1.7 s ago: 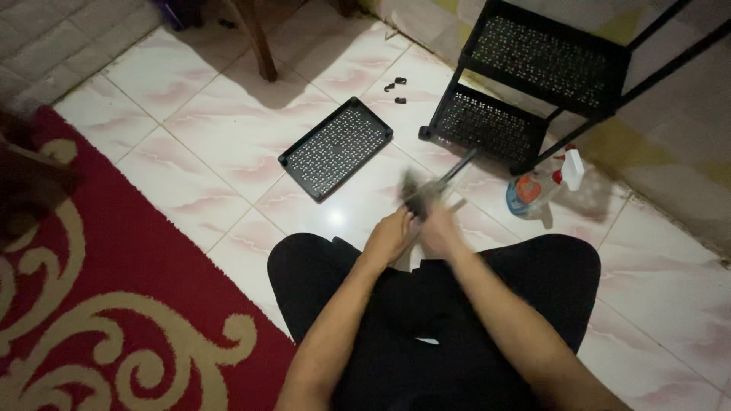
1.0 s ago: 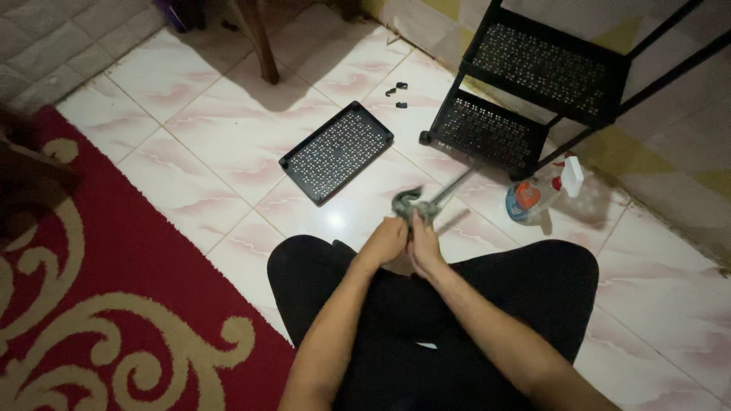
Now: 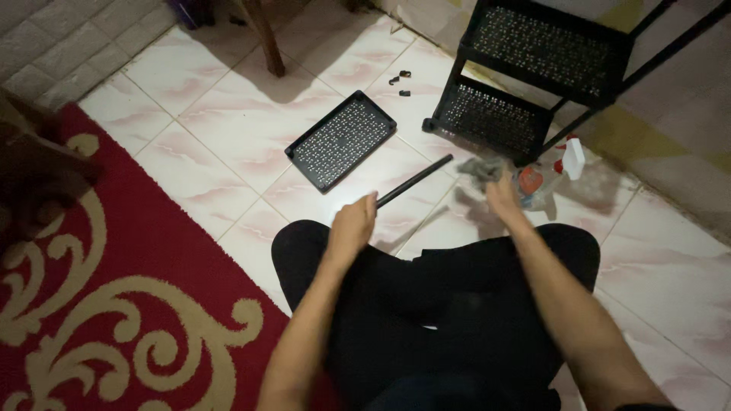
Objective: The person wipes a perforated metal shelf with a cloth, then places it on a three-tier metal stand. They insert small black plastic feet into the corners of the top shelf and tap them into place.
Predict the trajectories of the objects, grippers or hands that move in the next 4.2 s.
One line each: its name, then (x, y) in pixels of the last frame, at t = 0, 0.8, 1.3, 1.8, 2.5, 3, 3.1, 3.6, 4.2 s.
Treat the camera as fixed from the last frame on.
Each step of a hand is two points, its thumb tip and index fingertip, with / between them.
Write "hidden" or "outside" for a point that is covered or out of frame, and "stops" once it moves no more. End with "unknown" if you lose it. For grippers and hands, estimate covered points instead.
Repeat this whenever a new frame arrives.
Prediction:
black tube pole: (405, 186) (415, 201) (369, 130) (544, 156) outside outside outside outside outside
green cloth: (484, 171) (430, 224) (435, 226) (429, 183) stops
black three-tier rack: (547, 51) (547, 51) (547, 51) (547, 51) (527, 64) outside outside outside (601, 9)
left hand: (373, 197)/(372, 209) (427, 212)/(416, 201) (342, 161)/(340, 157) (490, 195)/(492, 166) (449, 64)/(446, 48) (644, 41)/(633, 40) outside outside outside
right hand: (454, 188)/(452, 181) (426, 214)/(423, 216) (433, 244)/(431, 231) (511, 172)/(503, 165) (692, 88)/(673, 82) outside outside outside outside

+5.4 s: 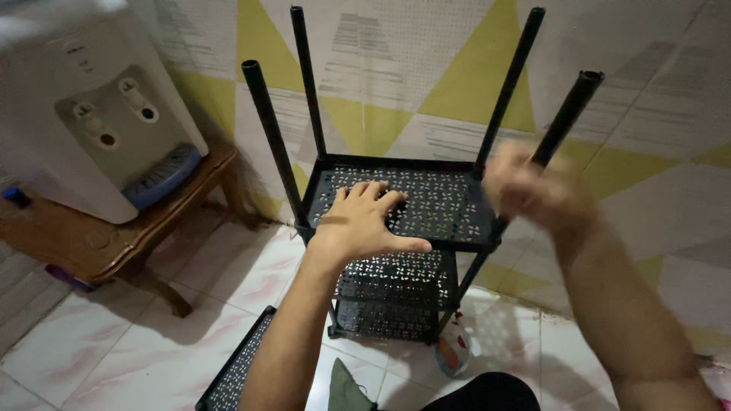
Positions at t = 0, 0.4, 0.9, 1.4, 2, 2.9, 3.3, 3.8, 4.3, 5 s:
right hand: (514, 173)/(523, 184) (488, 192)/(509, 216) (496, 178)/(494, 205) (530, 124)/(519, 148) (556, 74)/(547, 93) (494, 188)/(515, 211) (512, 152)/(523, 186) (531, 139)/(531, 148) (555, 99)/(546, 111) (494, 170)/(505, 200)

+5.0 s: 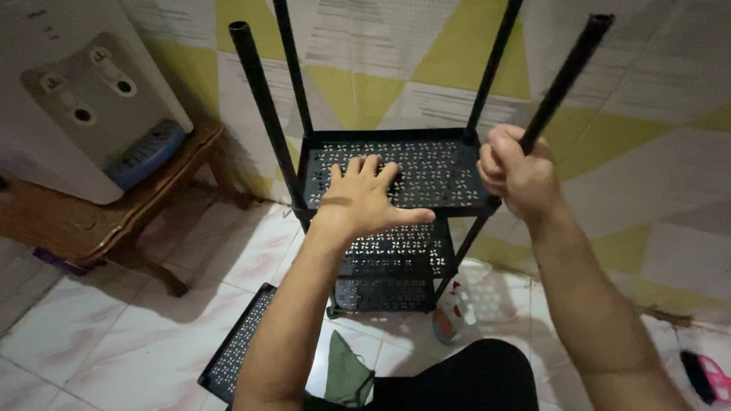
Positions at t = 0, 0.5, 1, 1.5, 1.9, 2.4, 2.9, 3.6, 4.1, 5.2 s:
black tube pole: (544, 114) (545, 110) (552, 104) (578, 126) (567, 119) (573, 122) (580, 128) (565, 108) (565, 108) (564, 124)
left hand: (431, 221)/(392, 167) (431, 222)/(391, 166) (250, 71)/(230, 55) (297, 150)/(315, 173) (316, 141)/(319, 164) (229, 32)/(276, 78) (273, 161)/(305, 178) (271, 113)/(283, 110) (326, 108)/(329, 108) (318, 156)/(321, 152)
right hand: (491, 139)/(502, 170) (509, 106)/(518, 143) (563, 45)/(565, 96) (518, 142)/(532, 173) (517, 130)/(515, 163) (629, 29)/(604, 89) (516, 154)/(532, 189) (544, 97)/(530, 95) (496, 92)/(492, 99) (528, 154)/(527, 154)

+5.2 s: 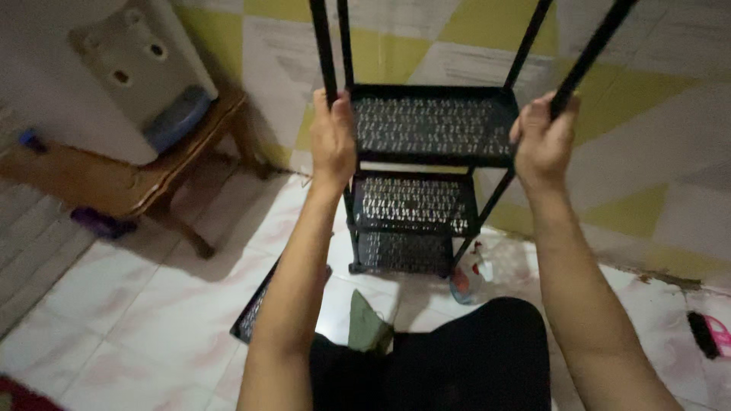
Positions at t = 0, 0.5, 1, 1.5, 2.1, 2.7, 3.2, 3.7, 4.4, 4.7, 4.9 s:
black tube pole: (577, 74) (537, 82) hidden hidden hidden hidden hidden hidden hidden hidden hidden
black perforated shelf tray: (260, 303) (260, 303) (260, 303) (288, 295) (317, 290) (331, 303) (315, 305) (299, 305) (314, 301) stops
spray bottle with white trigger: (468, 277) (468, 277) (468, 277) (468, 277) (468, 277) (465, 279) (326, 323) (347, 334) (327, 299) (345, 290) (374, 287)
left hand: (340, 102)/(341, 102) (360, 284)/(348, 270) (315, 330)/(301, 316) (301, 312)/(286, 307) (264, 321)/(270, 312) (270, 335)/(278, 324) (270, 323)/(274, 314) (264, 323)/(267, 315) (270, 322)/(273, 314) stops
right hand: (542, 100)/(540, 102) (426, 247)/(438, 217) (342, 313)/(335, 294) (317, 313)/(315, 303) (429, 288)/(437, 270) (453, 266)/(465, 247) (318, 325)/(317, 313) (333, 336)/(335, 330) (322, 305)/(326, 294) (339, 292)/(346, 284) (364, 290)/(369, 283)

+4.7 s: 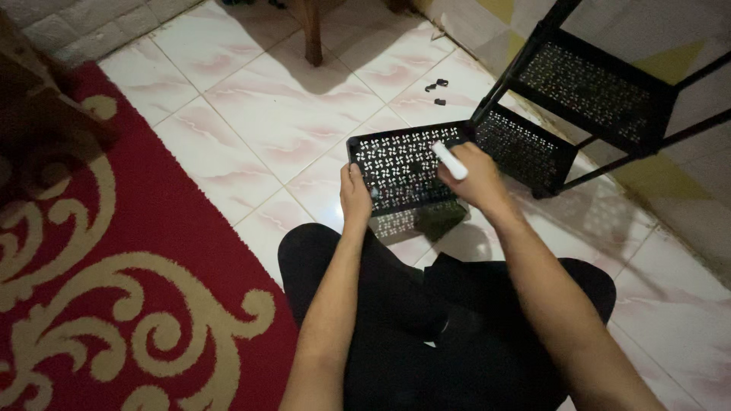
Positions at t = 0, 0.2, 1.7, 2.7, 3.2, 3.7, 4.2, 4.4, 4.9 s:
green cloth: (440, 219) (440, 219) (440, 219) (489, 162) (451, 153) (425, 205) (439, 179) (408, 193) (486, 201)
black perforated shelf tray: (411, 168) (412, 168) (415, 167) (416, 167) (429, 177) (424, 181) (431, 185) (426, 188) (433, 194)
spray bottle with white trigger: (455, 169) (480, 182) (579, 222) (567, 225) stops
left hand: (352, 166)/(354, 162) (353, 166)/(355, 162) (347, 169)/(354, 167) (352, 168)/(357, 166) (362, 168)/(362, 164) (365, 168)/(366, 161) (372, 170)/(372, 166) (366, 172)/(371, 167) (377, 173)/(380, 171)
right hand: (441, 170)/(451, 166) (464, 182)/(471, 177) (593, 212)/(616, 199) (477, 190)/(476, 184) (412, 175)/(426, 154) (436, 219)/(426, 210) (392, 181)/(416, 158) (377, 227)/(375, 201) (489, 203)/(490, 191)

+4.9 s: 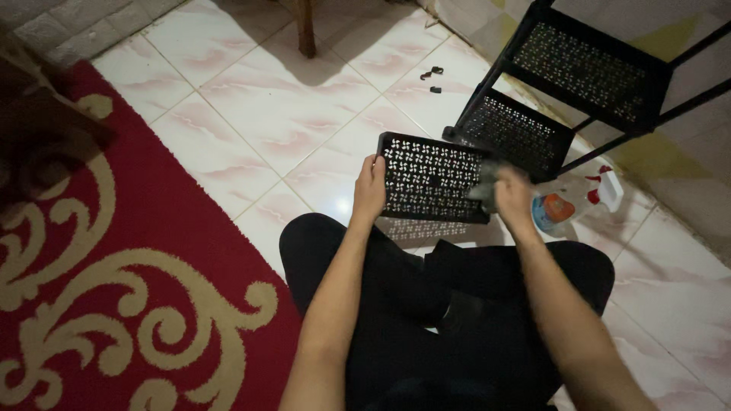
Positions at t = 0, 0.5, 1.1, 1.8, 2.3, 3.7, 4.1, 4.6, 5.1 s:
green cloth: (489, 185) (418, 178) (468, 156) (496, 167) (499, 146) (445, 191) (415, 152) (475, 167) (407, 171)
black perforated shelf tray: (435, 179) (432, 172) (436, 177) (440, 184) (431, 180) (436, 172) (443, 174) (434, 168) (429, 162)
left hand: (378, 160)/(380, 158) (367, 160)/(370, 156) (372, 161)/(377, 159) (377, 162)/(380, 158) (367, 165)/(372, 162) (364, 160)/(377, 159) (367, 161)/(370, 156) (362, 160)/(369, 156) (356, 160)/(364, 156)
right hand: (492, 188)/(492, 176) (416, 203)/(400, 192) (447, 182)/(442, 158) (448, 166)/(465, 149) (468, 173)/(471, 150) (454, 208)/(451, 201) (394, 170)/(409, 154) (464, 211)/(458, 175) (378, 210)/(370, 191)

